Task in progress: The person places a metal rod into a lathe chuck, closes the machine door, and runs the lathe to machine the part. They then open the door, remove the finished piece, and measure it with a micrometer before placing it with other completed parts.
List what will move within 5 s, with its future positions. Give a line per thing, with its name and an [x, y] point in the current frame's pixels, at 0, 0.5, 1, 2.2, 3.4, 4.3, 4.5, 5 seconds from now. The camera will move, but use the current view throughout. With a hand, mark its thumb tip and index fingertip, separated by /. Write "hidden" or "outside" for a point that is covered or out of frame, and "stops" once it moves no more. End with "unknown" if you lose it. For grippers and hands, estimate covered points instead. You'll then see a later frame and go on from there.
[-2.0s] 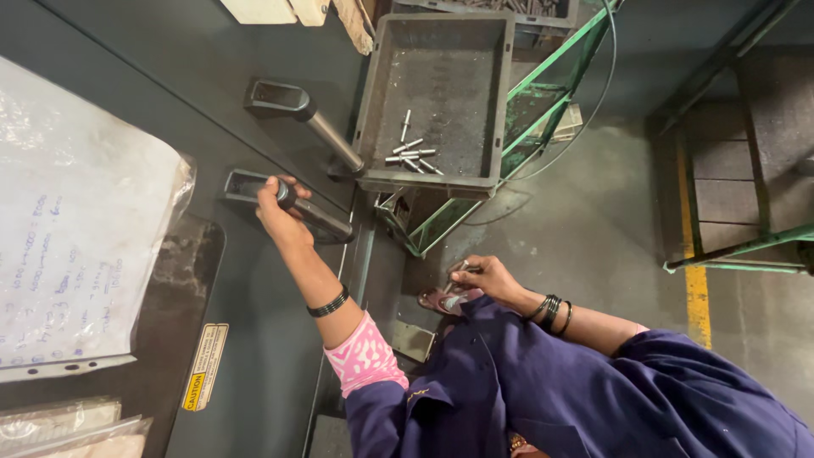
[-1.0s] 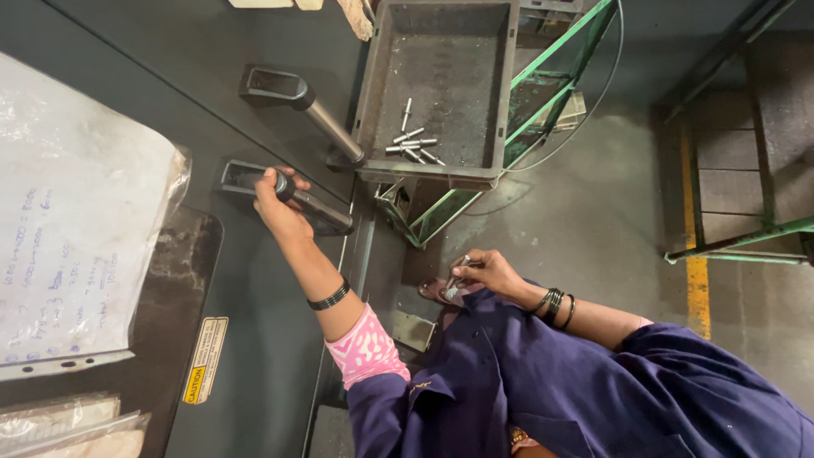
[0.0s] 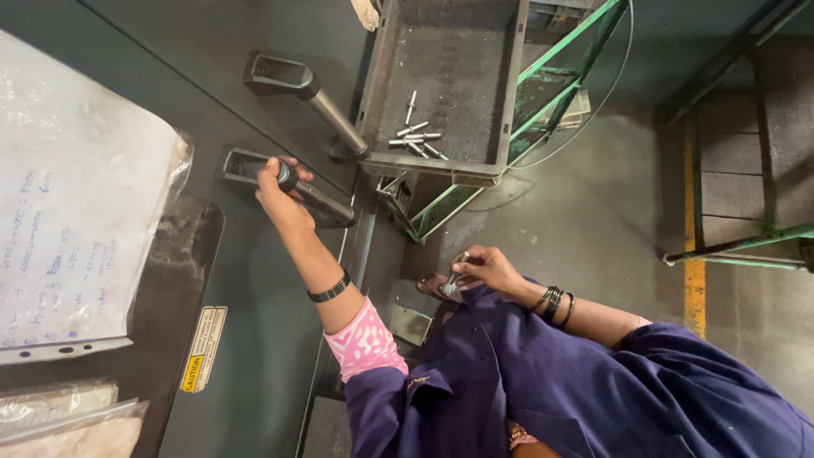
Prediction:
grey plastic tray: [444, 81] [444, 81] [444, 81] [433, 81] [428, 70] [436, 77] stops
short metal rod: [457, 268] [458, 267] [462, 267] hidden hidden [571, 217] [586, 235] hidden
right hand: [457, 265]/[456, 265] [459, 265]/[457, 263] [462, 265]/[460, 264] [488, 118]/[497, 132] [507, 76]/[504, 121] [561, 204]/[560, 208] [577, 227]/[587, 221] [560, 253]/[566, 249]

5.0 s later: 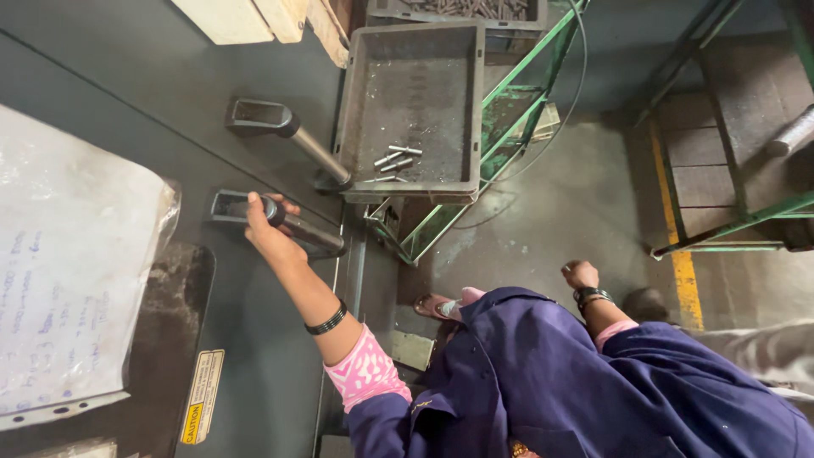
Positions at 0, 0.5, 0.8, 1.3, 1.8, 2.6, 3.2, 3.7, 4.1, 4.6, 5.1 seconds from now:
right hand: [552, 262]/[557, 257] [546, 261]/[549, 257] [543, 263]/[548, 260] [547, 267]/[542, 264] stops

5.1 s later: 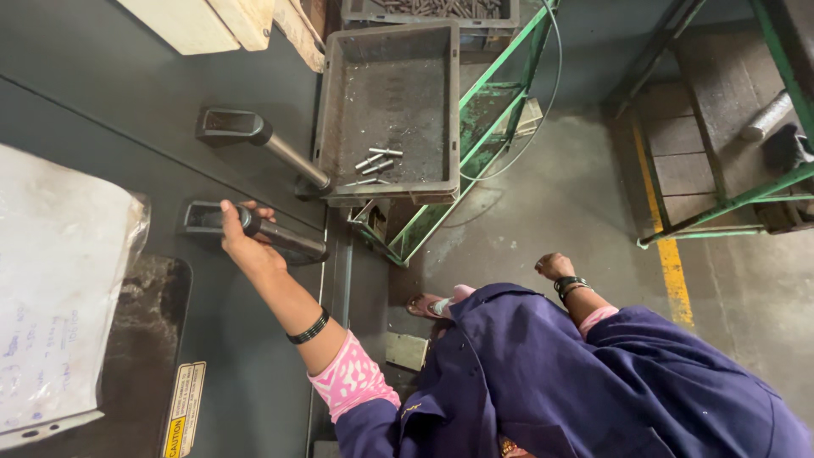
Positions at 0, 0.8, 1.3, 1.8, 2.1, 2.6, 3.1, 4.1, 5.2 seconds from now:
right hand: [527, 265]/[527, 262] [552, 260]/[552, 258] [563, 259]/[568, 256] [585, 257]/[588, 268] [580, 248]/[586, 269] [534, 251]/[532, 248] [500, 243]/[502, 240] [506, 256]/[497, 249] [500, 258]/[500, 260]

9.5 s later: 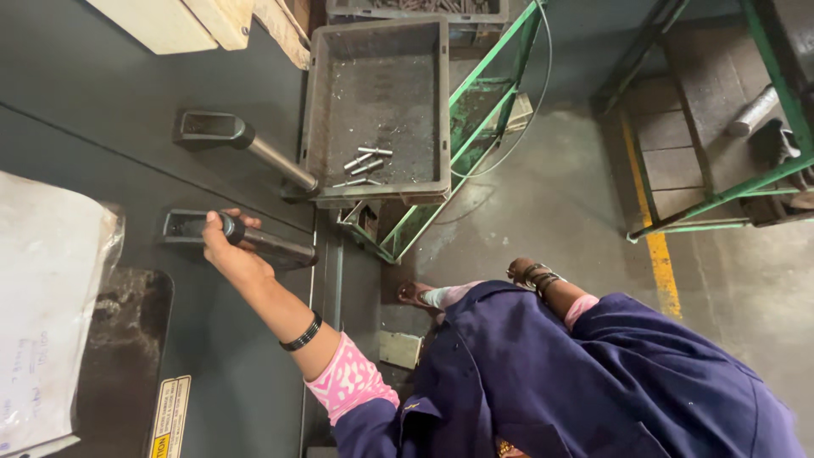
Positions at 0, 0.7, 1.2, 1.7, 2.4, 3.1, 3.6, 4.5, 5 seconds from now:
short metal rod: hidden hidden hidden hidden hidden [501, 215] [488, 164] [450, 73] outside
left hand: [208, 218]/[232, 214] [203, 222]/[226, 217] [204, 222]/[231, 220] [208, 222]/[232, 223] [246, 211]/[237, 219] [239, 211]/[231, 220] [464, 167]/[477, 151] [445, 55]/[444, 59] outside
right hand: [504, 282]/[499, 277] [502, 281]/[500, 281] [502, 287]/[501, 285] [500, 283]/[507, 290] [507, 285]/[501, 280] [497, 207]/[489, 211] [511, 166]/[493, 138] outside outside

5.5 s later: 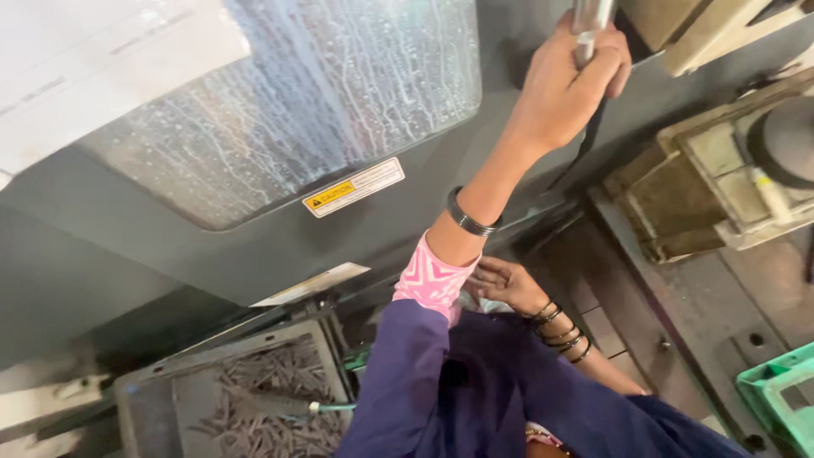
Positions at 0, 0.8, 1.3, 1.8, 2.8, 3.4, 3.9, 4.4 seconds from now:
short metal rod: [584, 48] [400, 35] [349, 32] [361, 17] hidden hidden hidden [316, 212]
dark metal rod blank: [478, 282] [471, 142] [485, 139] [491, 166] outside outside outside hidden
machined metal pin: hidden outside outside outside hidden hidden hidden [423, 191]
sliding lathe door with window: [305, 127] [149, 235] [144, 153] [144, 153] [144, 153] [144, 153] [171, 158] [311, 148]
left hand: [617, 44]/[606, 83] [153, 288]/[154, 289] [322, 1]/outside outside [252, 288]/[237, 286] unknown
right hand: [483, 286]/[474, 263] [471, 148]/[464, 133] [488, 143]/[484, 131] [494, 172]/[491, 161] outside [323, 0]/outside [340, 4]/outside [732, 148]/[768, 129]

